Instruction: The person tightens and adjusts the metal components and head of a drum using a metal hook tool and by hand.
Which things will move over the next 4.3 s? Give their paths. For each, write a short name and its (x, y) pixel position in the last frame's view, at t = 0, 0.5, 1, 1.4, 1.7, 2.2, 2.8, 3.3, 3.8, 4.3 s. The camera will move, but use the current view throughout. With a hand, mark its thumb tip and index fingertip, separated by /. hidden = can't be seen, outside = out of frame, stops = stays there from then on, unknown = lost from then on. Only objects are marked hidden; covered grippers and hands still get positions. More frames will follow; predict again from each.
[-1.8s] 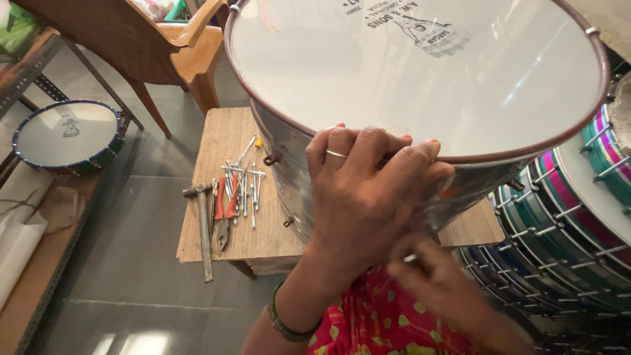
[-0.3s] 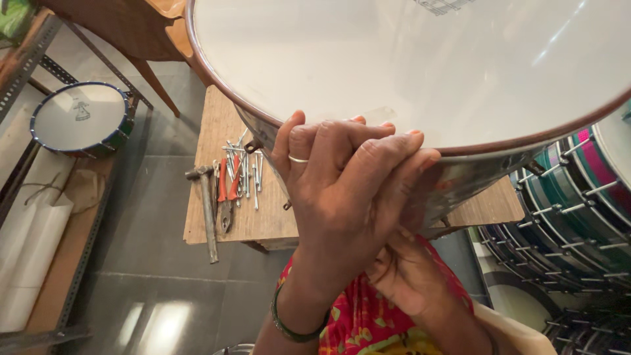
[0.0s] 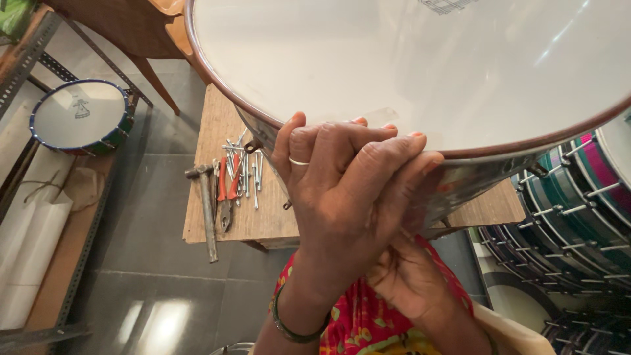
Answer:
left hand: (434, 162)/(413, 143) (433, 162)/(411, 146) (430, 163)/(413, 145) (428, 165)/(408, 150) (429, 166)/(409, 151) (427, 165)/(407, 150) (432, 169)/(412, 149) stops
right hand: (390, 225)/(376, 221) (391, 224)/(378, 237) (396, 227)/(387, 235) (389, 224)/(382, 239) (394, 225)/(387, 242) (392, 220)/(388, 243) (391, 220)/(384, 239) (385, 237)/(381, 259) (386, 238)/(390, 234) (386, 235)/(395, 234)

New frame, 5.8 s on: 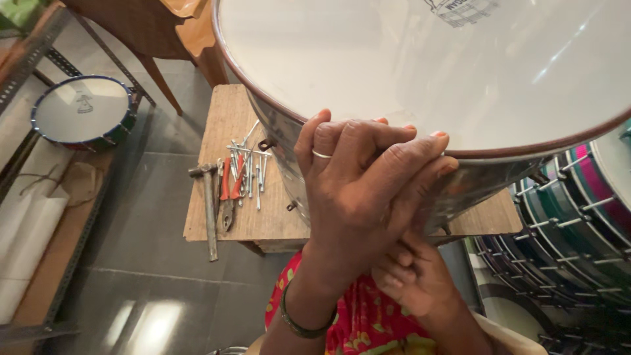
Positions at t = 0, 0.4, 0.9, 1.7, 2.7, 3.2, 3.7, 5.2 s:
left hand: (450, 166)/(438, 141) (449, 165)/(434, 143) (453, 166)/(435, 142) (454, 166)/(436, 140) (450, 172)/(437, 145) (447, 169)/(435, 143) (450, 171)/(436, 144) (264, 209)/(258, 208)
right hand: (405, 226)/(398, 240) (400, 228)/(400, 241) (405, 228)/(401, 238) (407, 224)/(399, 234) (403, 232)/(399, 243) (402, 233)/(396, 242) (401, 231)/(398, 244) (372, 243)/(364, 262)

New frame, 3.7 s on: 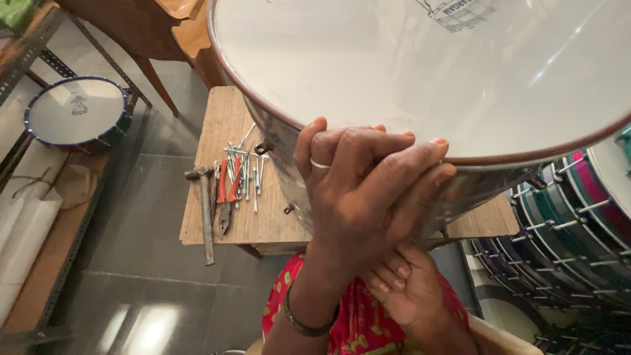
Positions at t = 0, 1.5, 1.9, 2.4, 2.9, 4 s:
metal hook tension rod: hidden hidden hidden (233, 209) outside (417, 7)
left hand: (452, 178)/(438, 151) (262, 210)/(256, 208) (251, 184)/(249, 182) (150, 233)/(155, 211) unknown
right hand: (400, 234)/(397, 247) (370, 246)/(363, 264) (379, 249)/(369, 265) (559, 282)/(533, 264) (550, 78)/(544, 37) (487, 100)/(479, 93)

